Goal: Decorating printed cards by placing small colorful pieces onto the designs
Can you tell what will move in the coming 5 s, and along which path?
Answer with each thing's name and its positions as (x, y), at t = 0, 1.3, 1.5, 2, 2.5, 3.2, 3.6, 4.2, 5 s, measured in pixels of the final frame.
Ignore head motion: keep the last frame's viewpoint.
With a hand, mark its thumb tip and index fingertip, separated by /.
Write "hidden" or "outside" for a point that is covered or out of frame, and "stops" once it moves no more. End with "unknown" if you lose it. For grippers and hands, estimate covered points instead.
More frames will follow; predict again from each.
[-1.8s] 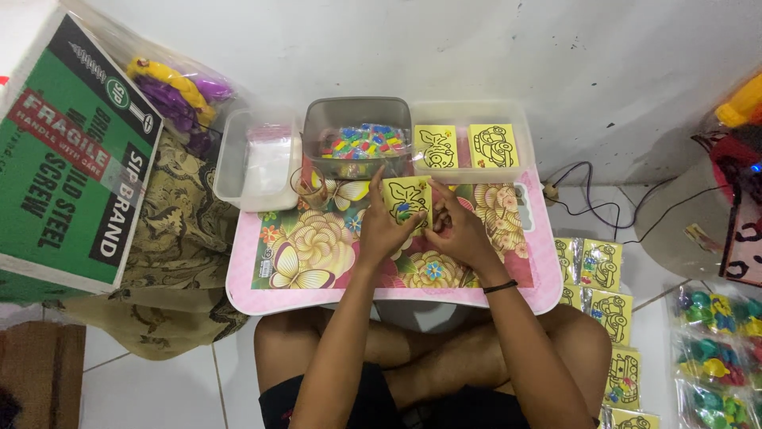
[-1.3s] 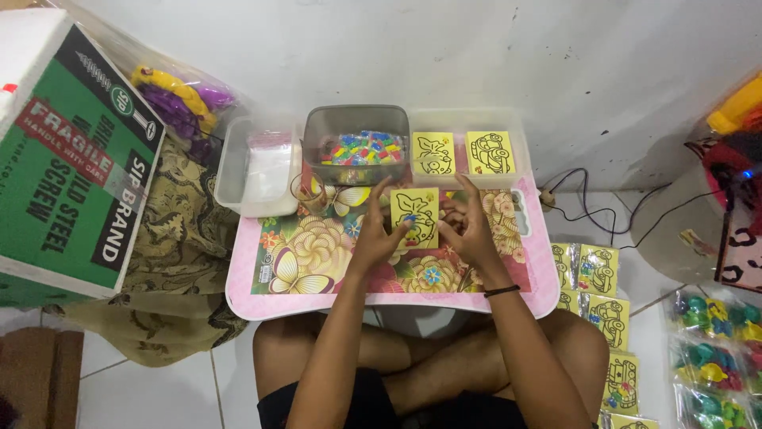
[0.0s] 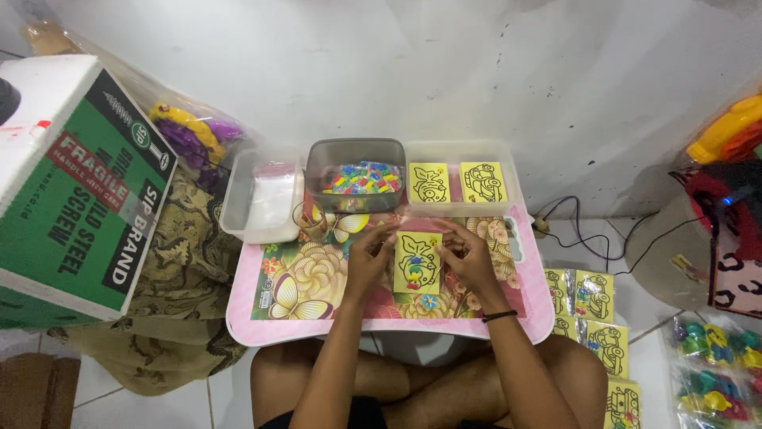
left hand: (394, 238)/(400, 223) (395, 238)/(398, 238) (396, 238)/(399, 240) (396, 237)/(399, 241) (396, 238)/(396, 244) (406, 246)/(399, 260) (397, 236)/(393, 255) (395, 236)/(391, 253) (401, 239)/(396, 260)
right hand: (437, 249)/(438, 220) (442, 238)/(443, 232) (448, 234)/(443, 226) (447, 231)/(444, 237) (437, 242)/(442, 243) (442, 236)/(445, 241) (446, 255)/(438, 229) (440, 250)/(438, 229) (438, 247)/(446, 212)

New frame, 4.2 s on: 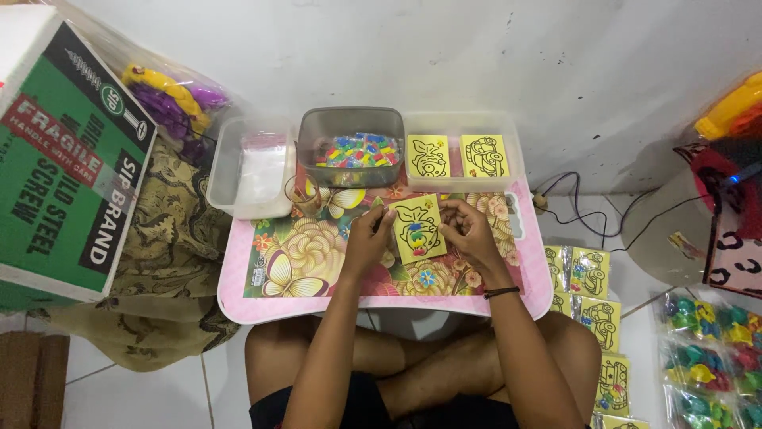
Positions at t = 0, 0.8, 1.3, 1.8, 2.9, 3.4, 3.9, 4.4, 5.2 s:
bagged yellow fish card with colorful pieces: (418, 229) (420, 234) (420, 233) (421, 233) (428, 235) (431, 239) (529, 233) (683, 301) (645, 374)
right hand: (440, 228)/(439, 205) (438, 224)/(447, 187) (439, 230)/(446, 186) (436, 225)/(443, 187) (444, 216)/(450, 187) (446, 212)/(442, 217) (550, 210)/(546, 216) (727, 295)/(710, 298) (681, 372)/(669, 374)

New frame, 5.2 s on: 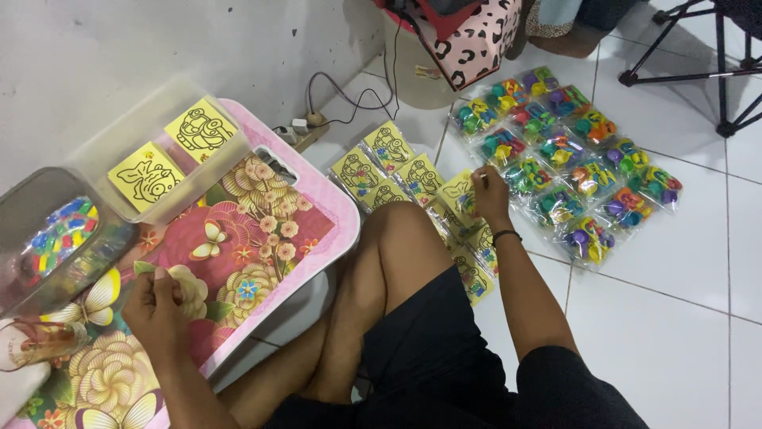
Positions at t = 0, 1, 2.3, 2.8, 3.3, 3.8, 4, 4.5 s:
bagged yellow fish card with colorful pieces: (461, 194) (442, 208) (424, 236) stops
left hand: (158, 273)/(174, 296) (159, 271)/(173, 295) (114, 296)/(153, 284) outside (15, 339)/(10, 341) outside outside outside
right hand: (476, 174)/(472, 181) (444, 214)/(445, 189) (157, 260)/(185, 254) (162, 257)/(194, 250) (167, 253)/(200, 248) (165, 252)/(196, 247) (165, 253)/(199, 252) (176, 230)/(200, 241)

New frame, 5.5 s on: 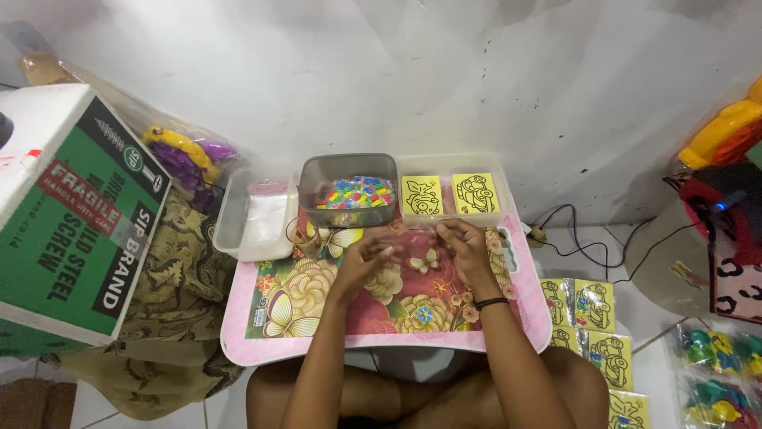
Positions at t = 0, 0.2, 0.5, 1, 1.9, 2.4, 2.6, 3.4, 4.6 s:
yellow car card: (475, 194) (475, 194) (475, 194) (475, 194) (475, 194) (475, 194) (469, 192) (464, 187) (471, 229)
left hand: (396, 249)/(397, 236) (395, 245)/(394, 242) (390, 245)/(390, 249) (395, 248)/(393, 254) (384, 244)/(385, 244) (382, 240)/(385, 246) (381, 237)/(385, 241) (376, 239)/(380, 245) (381, 240)/(384, 248)
right hand: (439, 226)/(435, 224) (431, 230)/(430, 224) (442, 224)/(439, 228) (433, 232)/(426, 243) (444, 227)/(437, 245) (465, 186)/(464, 185) (457, 201)/(473, 189) (482, 186)/(474, 178) (482, 228)/(499, 214)

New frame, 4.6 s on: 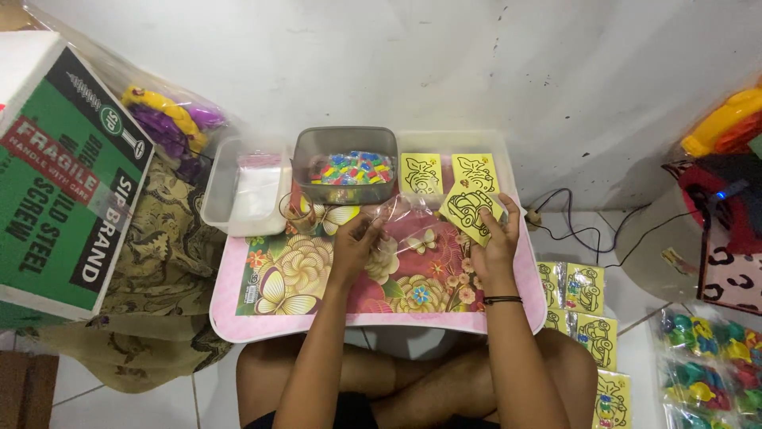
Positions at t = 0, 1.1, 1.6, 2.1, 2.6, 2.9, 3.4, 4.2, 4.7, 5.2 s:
yellow car card: (472, 211) (419, 227) (395, 232) (395, 229) (393, 229) (382, 224) (388, 224) (372, 224) (388, 221) (387, 222)
clear plastic bag: (408, 223) (425, 224) (408, 231) (408, 229) (410, 227) (402, 223) (405, 226) (404, 224) stops
small packet of colorful pieces: hidden hidden hidden hidden hidden hidden hidden hidden (359, 148) (477, 214)
left hand: (381, 220)/(383, 228) (396, 236)/(389, 215) (394, 234)/(384, 213) (382, 222)/(384, 211) (381, 224)/(382, 212) (375, 220)/(376, 209) (382, 224)/(381, 208) (381, 219)/(381, 206) (380, 220)/(379, 204) (374, 219)/(375, 205)
right hand: (484, 210)/(502, 196) (451, 220)/(455, 209) (441, 230)/(431, 225) (451, 217)/(437, 221) (457, 216)/(458, 223) (483, 189)/(483, 203) (361, 162)/(356, 159) (335, 183)/(322, 184) (350, 163)/(348, 146) (482, 213)/(503, 201)

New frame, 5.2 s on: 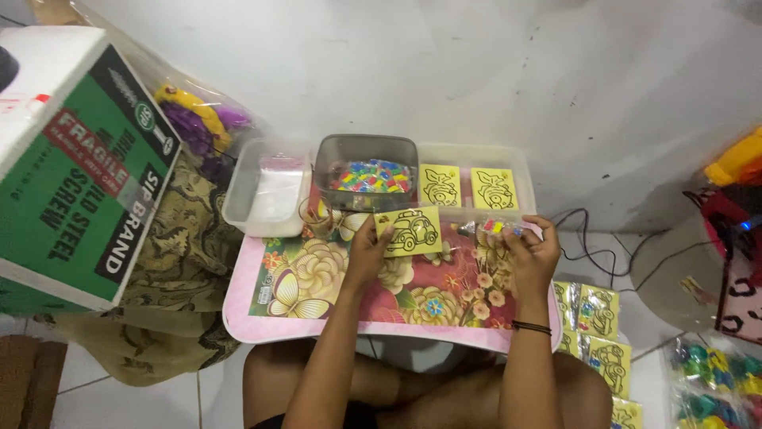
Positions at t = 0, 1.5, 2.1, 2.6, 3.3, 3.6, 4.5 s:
yellow car card: (408, 231) (420, 255) (423, 258) (422, 255) (409, 237) (407, 236) (421, 223)
clear plastic bag: (420, 230) (427, 252) (429, 256) (430, 254) (422, 235) (419, 233) hidden
small packet of colorful pieces: (497, 229) (425, 240) (421, 242) (421, 238) (397, 223) (393, 222) hidden
left hand: (392, 227)/(394, 213) (419, 245)/(417, 236) (417, 249)/(418, 239) (414, 249)/(414, 238) (396, 228)/(397, 219) (392, 227)/(393, 220) (385, 229)/(389, 228)
right hand: (502, 228)/(523, 217) (427, 243)/(439, 238) (432, 245)/(436, 236) (432, 246)/(440, 243) (466, 229)/(460, 235) (498, 220)/(488, 230) (318, 245)/(325, 223)

